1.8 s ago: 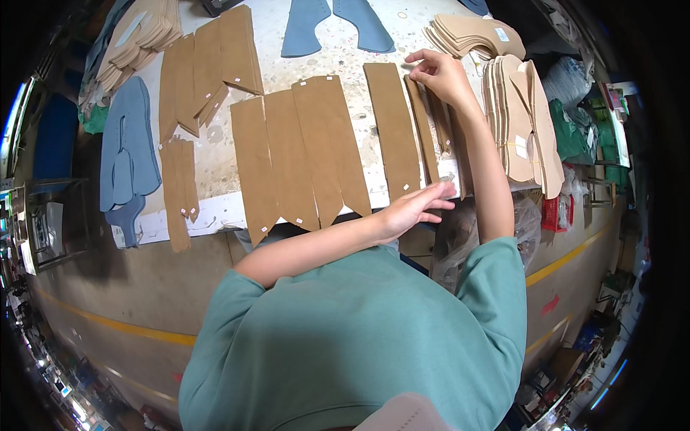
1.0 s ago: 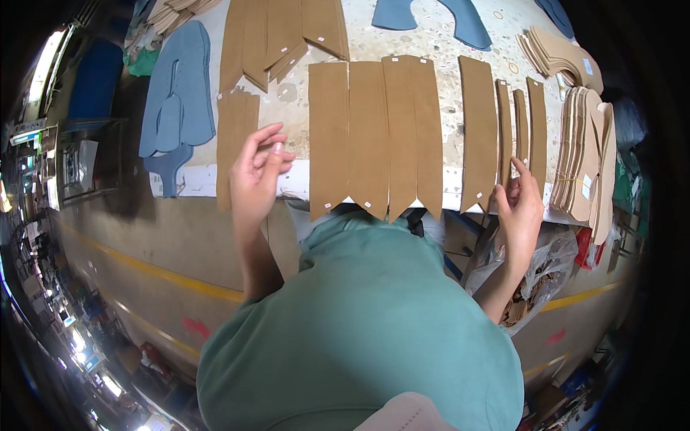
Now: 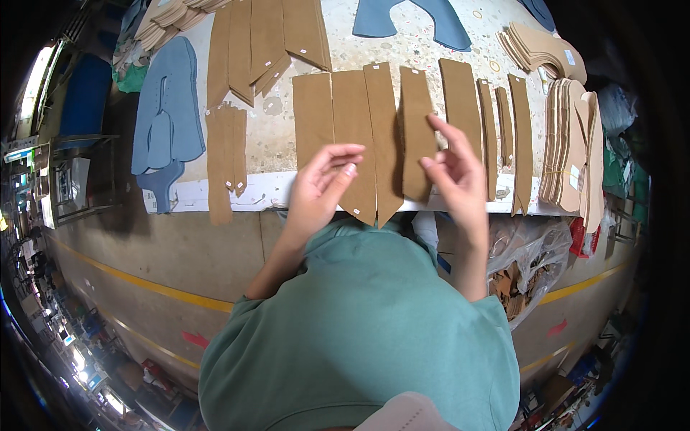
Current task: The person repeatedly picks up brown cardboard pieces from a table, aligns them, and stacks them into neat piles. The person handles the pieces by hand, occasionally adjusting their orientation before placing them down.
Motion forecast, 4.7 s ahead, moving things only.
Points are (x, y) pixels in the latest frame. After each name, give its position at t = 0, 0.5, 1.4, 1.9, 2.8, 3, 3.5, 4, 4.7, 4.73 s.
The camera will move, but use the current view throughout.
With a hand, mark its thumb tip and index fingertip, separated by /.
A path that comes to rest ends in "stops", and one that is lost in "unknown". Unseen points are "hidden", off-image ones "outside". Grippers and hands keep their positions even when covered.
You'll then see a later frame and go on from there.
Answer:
narrow brown piece with slanted end: (417, 135) (404, 129) (385, 141) (410, 118) (519, 140) (519, 137) (524, 139) stops
wide brown piece with slanted end: (313, 135) (313, 135) (313, 135) (313, 135) (313, 135) (313, 135) (313, 135) (314, 150) (323, 164) (322, 164)
left hand: (350, 167)/(357, 147) (325, 152)/(335, 141) (358, 176)/(362, 146) (347, 172)/(354, 155) (346, 175)/(354, 158) (337, 176)/(347, 161) (265, 159)/(265, 141) (298, 167)/(287, 139) (326, 197)/(329, 186) (326, 198)/(330, 186)
right hand: (423, 162)/(430, 117) (417, 150)/(423, 99) (409, 167)/(419, 124) (430, 149)/(411, 116) (526, 155)/(526, 126) (526, 162)/(535, 136) (516, 159)/(534, 131) (364, 161)/(371, 118) (350, 191)/(338, 165) (350, 187)/(337, 161)

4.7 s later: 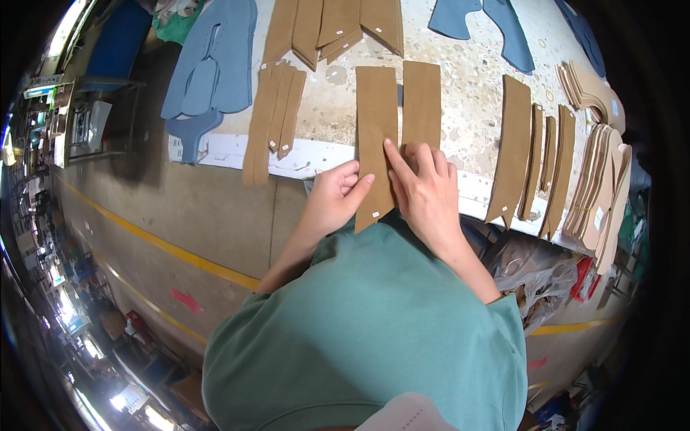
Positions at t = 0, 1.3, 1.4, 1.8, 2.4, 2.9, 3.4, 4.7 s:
wide brown piece with slanted end: (422, 129) (376, 145) (378, 145) (375, 146) (381, 147) (489, 132) (515, 150) (518, 153)
wide brown piece with slanted end: (375, 145) (360, 154) (360, 154) (361, 151) (372, 153) (482, 135) (502, 150) hidden
left hand: (368, 180)/(373, 170) (354, 163)/(364, 149) (353, 163)/(362, 148) (360, 168)/(363, 150) (366, 171)/(370, 152) (395, 181)/(407, 169) (392, 181)/(404, 170) (391, 187)/(403, 172)
right hand: (396, 175)/(390, 146) (387, 178)/(392, 130) (389, 180)/(396, 131) (391, 166)/(385, 126) (402, 165)/(402, 124) (502, 154)/(495, 120) (518, 167)/(524, 140) (503, 216)/(508, 227)

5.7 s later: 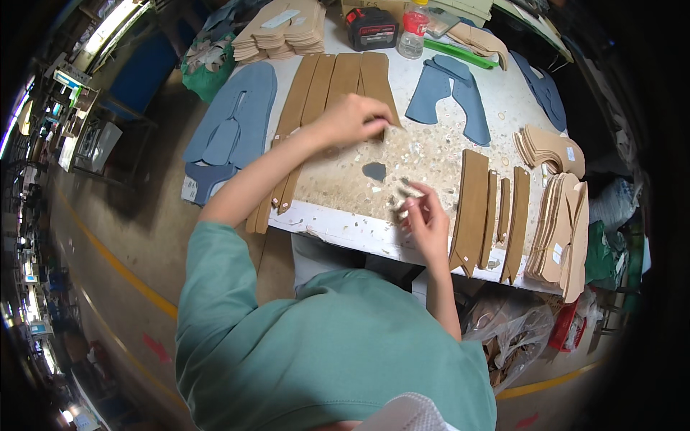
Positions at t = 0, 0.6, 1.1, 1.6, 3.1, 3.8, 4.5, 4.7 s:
wide brown piece with slanted end: (375, 86) (395, 190) (410, 203) (411, 205) (384, 204) stops
wide brown piece with slanted end: (345, 79) (344, 88) (364, 136) (370, 197) (354, 199) (356, 193) (353, 198) (353, 198)
left hand: (384, 129)/(387, 123) (340, 119)/(340, 110) (359, 193)/(364, 185) (361, 201)/(355, 172) (341, 205)/(349, 180) (373, 220)/(377, 185) (315, 187)/(319, 159) (260, 146)/(268, 130)
right hand: (409, 201)/(409, 189) (410, 210)/(409, 179) (422, 230)/(425, 199) (424, 223)/(424, 196) (393, 229)/(397, 191) (385, 243)/(390, 219) (399, 209)/(410, 182) (390, 211)/(398, 181)

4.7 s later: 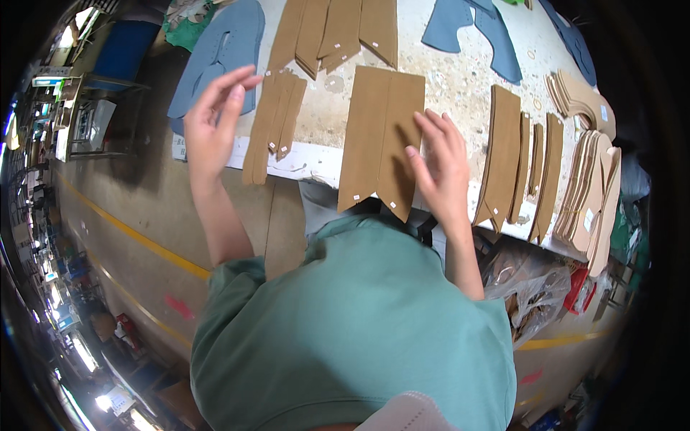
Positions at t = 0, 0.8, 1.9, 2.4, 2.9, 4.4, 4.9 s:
narrow brown piece with slanted end: (286, 32) (292, 22) (433, 118) (431, 147) (431, 141) stops
narrow brown piece with slanted end: hidden hidden (293, 15) (293, 21) (292, 25) (472, 146) (464, 152)
left hand: (244, 87)/(252, 66) (293, 29)/(282, 21) (311, 25)/(296, 17) (311, 25)/(298, 19) outside (428, 180)/(436, 136) (277, 110)/(278, 94)

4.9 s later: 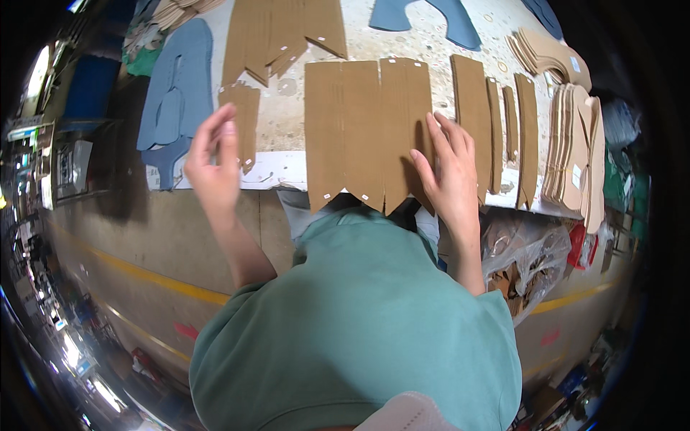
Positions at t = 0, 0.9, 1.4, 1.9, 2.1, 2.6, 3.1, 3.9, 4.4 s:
narrow brown piece with slanted end: (419, 131) (394, 104) stops
long thin brown strip: (231, 145) (231, 145) (231, 145) (288, 129) (321, 144) (367, 108) (370, 118) (364, 122) (364, 122)
left hand: (233, 125)/(232, 109) (218, 100)/(216, 93) (217, 96)/(212, 93) (288, 136)/(279, 83) (330, 147)/(335, 96) (319, 112)/(319, 98) (309, 124)/(306, 115) (300, 114)/(298, 104) (301, 115)/(296, 108)
right hand: (417, 153)/(430, 119) (381, 135)/(391, 98) unknown

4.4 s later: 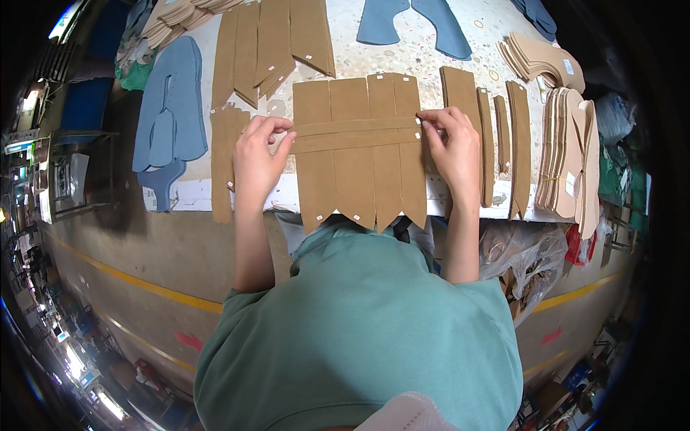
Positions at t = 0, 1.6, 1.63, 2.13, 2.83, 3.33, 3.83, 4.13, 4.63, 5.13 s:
long thin brown strip: (357, 126) (224, 163) stops
long thin brown strip: (218, 164) (221, 157) (221, 157) (233, 137) (334, 186) (357, 155) stops
short thin brown strip: (245, 150) (245, 150) (245, 150) (245, 150) (245, 150) (245, 150) (245, 150) (248, 144) (257, 148) (358, 170)
left hand: (291, 135)/(287, 128) (225, 210)/(218, 201) (225, 210)/(218, 202) (235, 186)/(223, 182) (296, 188)/(295, 182) (301, 156)/(293, 147) (230, 144)/(225, 144) (239, 140)/(229, 135) (259, 155)/(253, 152) (310, 168)/(309, 164)
right hand: (428, 123)/(425, 115) (224, 97)/(220, 97) (224, 96)/(221, 96) (244, 79)/(244, 75) (388, 181)/(386, 177) (417, 149)/(431, 152) (422, 143)/(427, 148) (425, 147)/(429, 151) (387, 166)/(390, 154) (397, 164)/(395, 160)

